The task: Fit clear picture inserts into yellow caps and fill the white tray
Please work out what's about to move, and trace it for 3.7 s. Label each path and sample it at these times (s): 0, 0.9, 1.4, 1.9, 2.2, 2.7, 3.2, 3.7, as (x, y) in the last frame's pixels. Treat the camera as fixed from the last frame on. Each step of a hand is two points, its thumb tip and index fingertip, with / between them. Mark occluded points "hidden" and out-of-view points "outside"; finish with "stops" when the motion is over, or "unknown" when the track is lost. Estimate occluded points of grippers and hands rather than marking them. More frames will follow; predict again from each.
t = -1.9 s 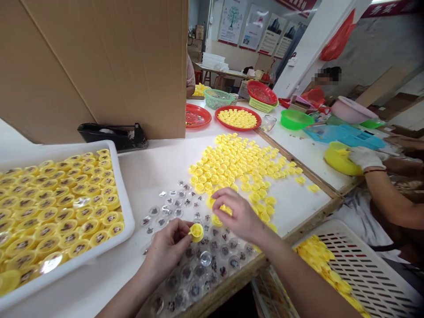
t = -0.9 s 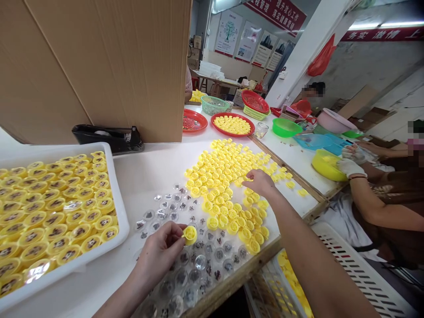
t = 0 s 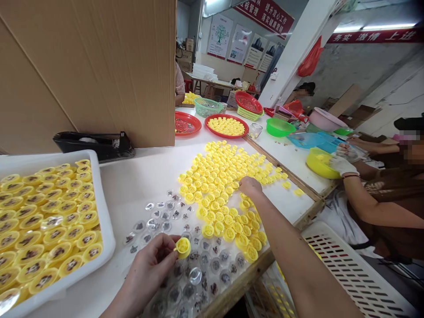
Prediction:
yellow plastic cap: (183, 247) (172, 249) (145, 275) (152, 275) (152, 283) (156, 273) (155, 274) (150, 277)
clear picture insert: hidden hidden hidden (171, 264) (159, 274) (159, 270) (159, 271) (155, 278)
left hand: (180, 248)/(173, 255) (169, 252)/(161, 253) (142, 275)/(138, 272) (148, 274)/(152, 266) (146, 285)/(154, 274) (153, 275)/(158, 264) (153, 279)/(156, 265) (152, 276)/(148, 262)
right hand: (239, 187)/(241, 185) (189, 243)/(183, 248) (188, 257)/(179, 264) (176, 260)/(172, 256) (163, 269)/(160, 266) (163, 277)/(153, 265) (163, 276)/(153, 266) (157, 280)/(150, 267)

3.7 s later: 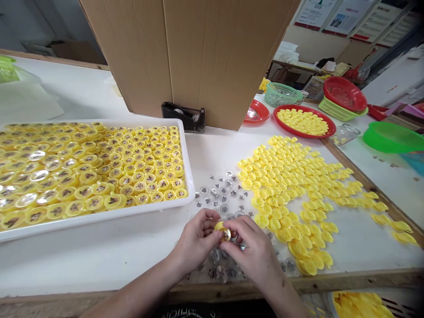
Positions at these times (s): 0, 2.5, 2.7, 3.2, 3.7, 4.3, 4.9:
yellow plastic cap: hidden hidden hidden (251, 187) (212, 221) (216, 230) (217, 228)
clear picture insert: hidden hidden hidden hidden hidden (206, 193) (233, 228)
left hand: (226, 231)/(219, 220) (119, 120)/(106, 106) (146, 146)/(145, 131) (217, 214)/(218, 210) (215, 213)/(216, 212) (220, 221)/(221, 225) (220, 220)/(221, 221)
right hand: (226, 236)/(223, 225) (262, 209)/(258, 204) (260, 189)/(255, 185) (247, 190)/(247, 185) (234, 190)/(227, 188) (204, 192)/(203, 192) (230, 237)/(228, 219)

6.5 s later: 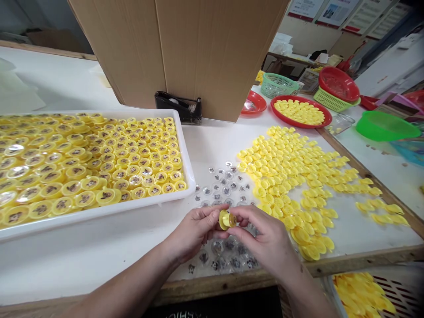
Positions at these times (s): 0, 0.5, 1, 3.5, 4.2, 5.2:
yellow plastic cap: (225, 220) (228, 222) (229, 226) (73, 130) hidden hidden
left hand: (223, 213)/(231, 208) (228, 219)/(232, 209) (228, 223)/(233, 211) (84, 134)/(74, 128) (201, 205)/(207, 193) (247, 166)/(247, 156)
right hand: (233, 226)/(228, 215) (235, 228)/(230, 217) (232, 231)/(230, 224) (247, 213)/(248, 203) (231, 197)/(228, 194) (248, 203)/(244, 196)

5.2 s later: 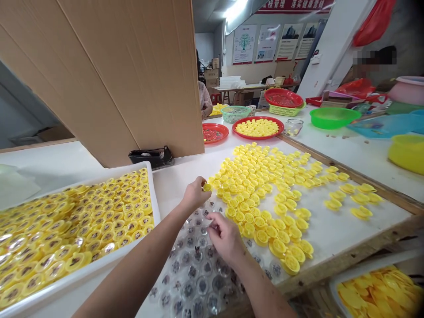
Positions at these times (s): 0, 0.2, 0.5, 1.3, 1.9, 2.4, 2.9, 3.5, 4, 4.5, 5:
yellow plastic cap: (207, 187) (198, 211) (188, 245) (183, 249) (184, 250) (184, 252) (184, 255) (188, 256) (188, 256) (188, 258) (185, 260)
clear picture insert: (207, 222) (211, 225) (193, 241) (185, 248) (184, 249) (184, 252) (189, 255) (193, 255) (192, 255) (192, 259) (189, 260)
left hand: (209, 192)/(208, 183) (201, 216)/(201, 205) (186, 256)/(194, 237) (184, 260)/(193, 242) (183, 256)/(191, 237) (184, 260)/(192, 244) (187, 261)/(194, 245) (187, 263)/(195, 247) (188, 263)/(194, 246) (187, 268)/(196, 249) (188, 267)/(194, 252)
right hand: (211, 228)/(205, 222) (211, 226)/(206, 225) (196, 239)/(192, 241) (190, 255)/(179, 245) (191, 254)/(182, 245) (188, 258)/(179, 247) (187, 261)/(180, 249) (193, 265)/(188, 253) (195, 263)/(186, 250) (195, 261)/(185, 256) (194, 261)/(183, 261)

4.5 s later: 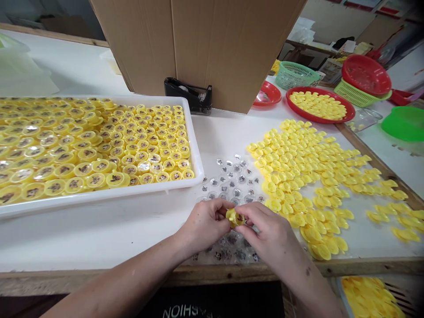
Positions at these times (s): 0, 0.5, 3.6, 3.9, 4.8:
yellow plastic cap: (234, 217) (234, 219) (92, 120) hidden hidden
left hand: (231, 225)/(239, 211) (240, 227)/(242, 213) (98, 125)/(93, 121) (110, 117)/(105, 109) (227, 200)/(228, 201)

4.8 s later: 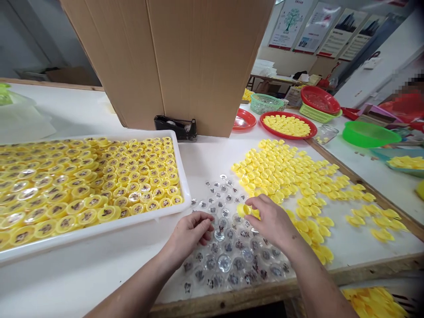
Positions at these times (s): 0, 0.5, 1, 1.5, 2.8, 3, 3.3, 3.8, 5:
yellow plastic cap: (244, 210) (212, 227) (209, 225) (214, 228) (216, 229) (216, 229) (217, 230) (215, 227) (213, 240)
clear picture insert: hidden (244, 197) (234, 212) (217, 229) (219, 230) (220, 230) (221, 230) (219, 229) hidden
left hand: (213, 221)/(215, 221) (210, 218)/(217, 217) (209, 218)/(214, 215) (214, 222)/(216, 220) (217, 227)/(216, 221) (217, 227)/(216, 221) (217, 228)/(216, 223) (219, 231)/(218, 220) (222, 245)/(226, 228)
right hand: (249, 214)/(246, 207) (247, 200)/(240, 201) (234, 207)/(230, 204) (220, 228)/(215, 224) (222, 236)/(216, 224) (221, 235)/(220, 223) (219, 236)/(219, 228) (221, 232)/(218, 227) unknown

